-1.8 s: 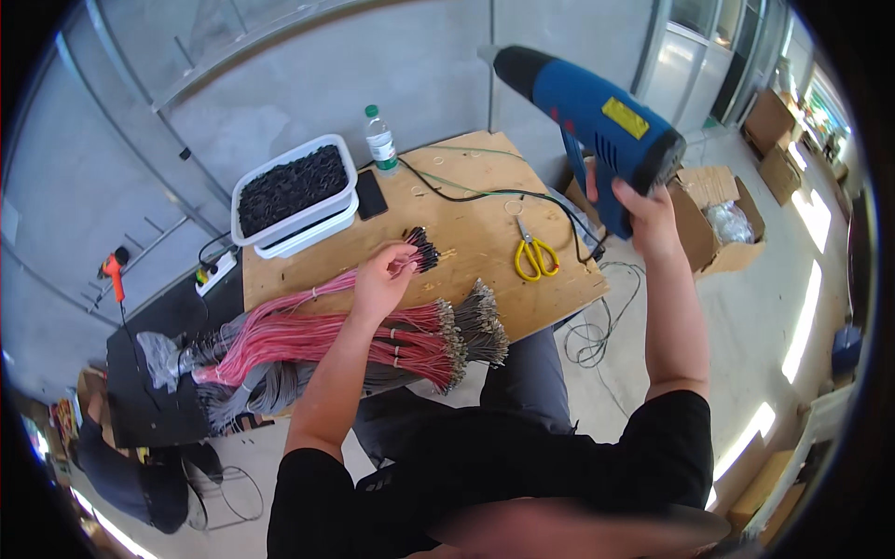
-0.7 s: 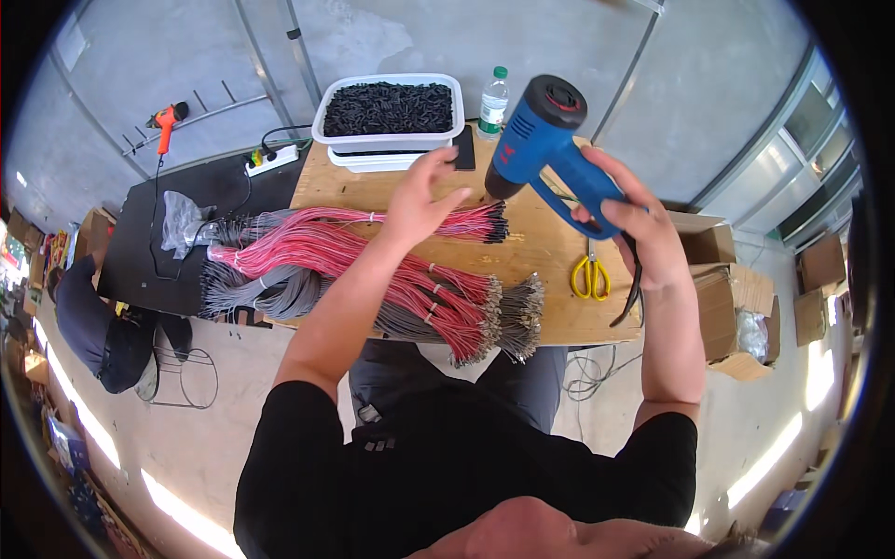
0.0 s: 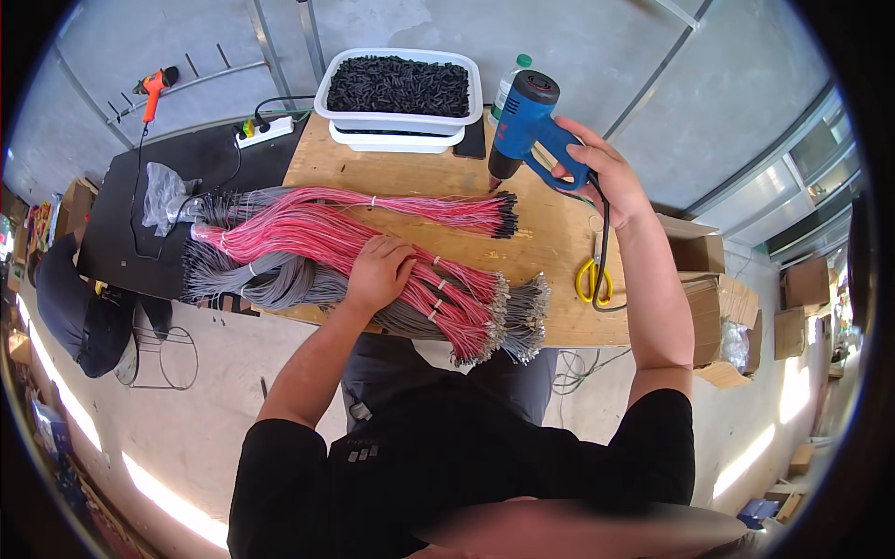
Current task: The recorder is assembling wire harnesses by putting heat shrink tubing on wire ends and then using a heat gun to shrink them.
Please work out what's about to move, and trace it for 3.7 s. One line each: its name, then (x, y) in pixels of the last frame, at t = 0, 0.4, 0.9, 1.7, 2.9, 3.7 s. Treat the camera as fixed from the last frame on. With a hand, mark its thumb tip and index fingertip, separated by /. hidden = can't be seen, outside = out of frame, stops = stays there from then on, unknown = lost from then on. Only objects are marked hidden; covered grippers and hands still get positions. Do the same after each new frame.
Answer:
left hand: (412, 260)/(411, 252) (412, 261)/(410, 253) (474, 215)/(467, 185) (409, 262)/(410, 225) (390, 272)/(398, 251) unknown
right hand: (571, 147)/(557, 124) (567, 143)/(552, 122) (577, 144)/(558, 125) (590, 143)/(567, 127) (582, 135)/(556, 123) (580, 136)/(557, 124)

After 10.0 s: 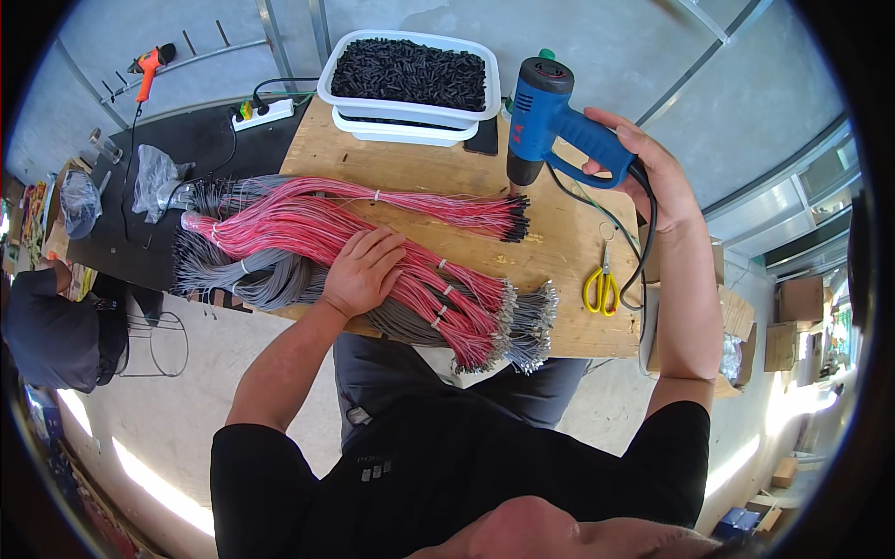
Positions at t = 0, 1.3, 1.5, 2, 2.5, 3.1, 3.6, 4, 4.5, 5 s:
blue heat gun: (551, 120) (552, 114) (558, 115) (570, 122) (586, 137) (607, 156) (608, 168) (571, 165) (582, 170) (585, 172)
right hand: (622, 126)/(589, 117) (622, 110)/(588, 107) (628, 115)/(593, 109) (639, 128)/(604, 117) (644, 153)/(613, 135) (656, 176)/(625, 154) (651, 197)/(624, 168) (623, 234)/(606, 194) (601, 227)/(611, 178) (594, 241)/(604, 181)

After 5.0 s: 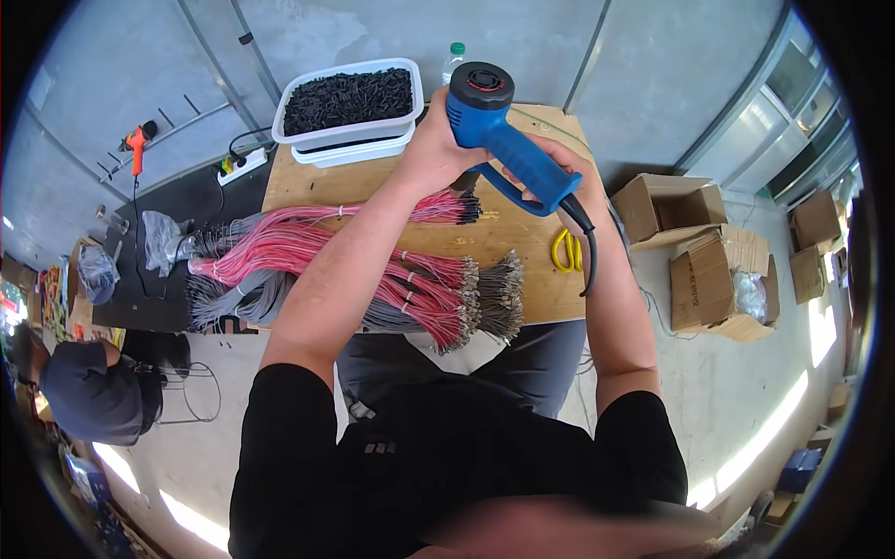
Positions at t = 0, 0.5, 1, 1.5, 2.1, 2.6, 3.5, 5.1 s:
blue heat gun: (492, 136) (506, 137) (505, 136) (508, 136) (516, 132) (540, 133) (553, 139) (510, 141)
left hand: (493, 152)/(462, 91) (502, 158)/(471, 85) (500, 155)/(471, 86) (503, 155)/(476, 83) (508, 152)/(484, 90) (548, 116)/(523, 82) (586, 118)/(549, 83) (466, 173)/(445, 128)
right hand: (515, 194)/(513, 138) (526, 161)/(524, 146) (538, 164)/(523, 156) (560, 147)/(527, 147) (564, 152)/(535, 148) (643, 99)/(578, 115) (609, 131)/(633, 116) (572, 170)/(533, 156)

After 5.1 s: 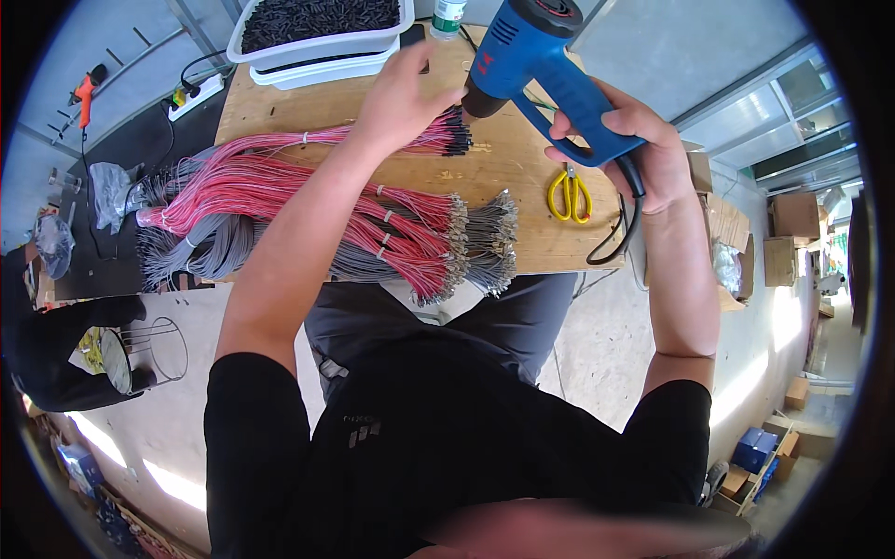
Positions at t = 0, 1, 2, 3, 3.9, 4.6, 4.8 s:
blue heat gun: (538, 67) (505, 36) (506, 46) (527, 53) (509, 59) (510, 64) (510, 66)
left hand: (467, 98)/(445, 44) (373, 192)/(368, 178) (368, 191)/(368, 182) stops
right hand: (616, 116)/(560, 89) (572, 55)/(533, 55) (574, 66)/(532, 58) (590, 83)/(546, 70) (578, 90)/(529, 76) unknown

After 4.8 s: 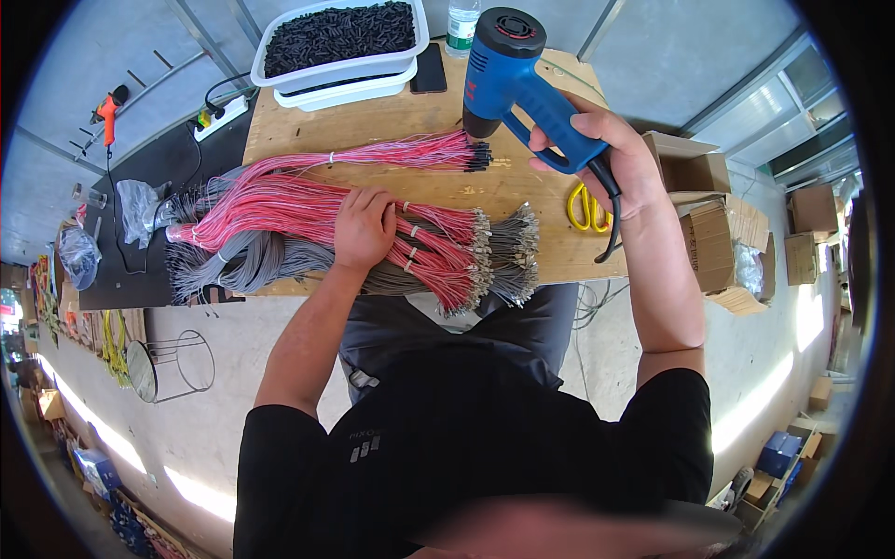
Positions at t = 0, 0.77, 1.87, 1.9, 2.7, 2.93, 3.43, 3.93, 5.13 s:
blue heat gun: (517, 84) hidden (538, 102) (538, 104) (529, 114) (526, 118) (522, 118) (501, 148) (514, 146)

